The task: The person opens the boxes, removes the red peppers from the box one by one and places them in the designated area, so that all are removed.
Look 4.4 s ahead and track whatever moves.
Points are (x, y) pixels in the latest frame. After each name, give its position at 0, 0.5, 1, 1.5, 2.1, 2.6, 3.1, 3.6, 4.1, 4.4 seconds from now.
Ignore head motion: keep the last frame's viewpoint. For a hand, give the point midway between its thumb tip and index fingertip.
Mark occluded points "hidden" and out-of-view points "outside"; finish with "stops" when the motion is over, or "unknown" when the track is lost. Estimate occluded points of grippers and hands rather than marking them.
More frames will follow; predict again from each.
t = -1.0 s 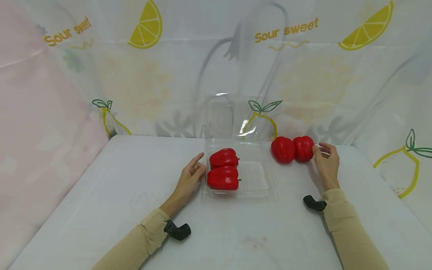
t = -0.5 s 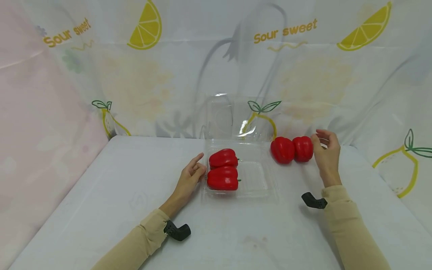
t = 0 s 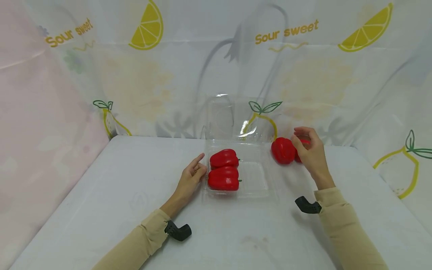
red bell pepper: (223, 178) (223, 178) (223, 178) (223, 178) (223, 178) (223, 178) (224, 177) (226, 175) (229, 174) (232, 173)
right hand: (291, 133) (272, 140) (245, 155) (228, 170) (222, 176) (222, 177) (223, 176) (225, 174) (229, 173) (231, 172)

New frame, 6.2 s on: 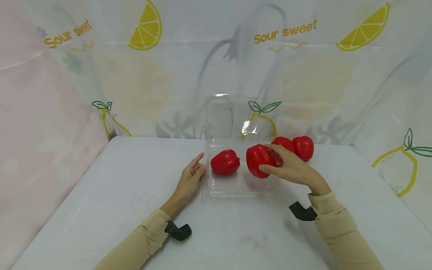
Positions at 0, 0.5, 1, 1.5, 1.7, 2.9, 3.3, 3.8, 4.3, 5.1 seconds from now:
red bell pepper: (261, 161) (268, 161) (274, 159) (283, 158) (286, 159) (293, 171) stops
right hand: (259, 159) (266, 158) (272, 154) (279, 152) (283, 154) (287, 166) (286, 165) (286, 164) (287, 164) (285, 155)

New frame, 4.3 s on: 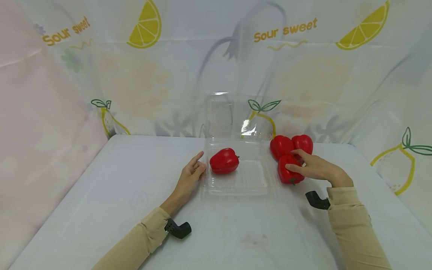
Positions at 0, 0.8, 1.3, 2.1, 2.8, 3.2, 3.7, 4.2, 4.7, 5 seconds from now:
right hand: (286, 163) (285, 154) (273, 151) (251, 160) (236, 167) (225, 165) (214, 165) stops

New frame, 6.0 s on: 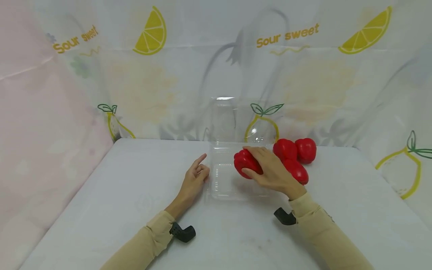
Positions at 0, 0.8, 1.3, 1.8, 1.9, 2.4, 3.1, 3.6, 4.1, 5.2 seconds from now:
red bell pepper: (248, 164) (268, 161) (280, 158) (289, 155) (290, 155) (298, 156) (310, 156) (315, 156) (318, 162) (318, 170)
right hand: (240, 162) (261, 158) (272, 154) (283, 152) (285, 152) (293, 150) (306, 148) (313, 147) (315, 153) (317, 160)

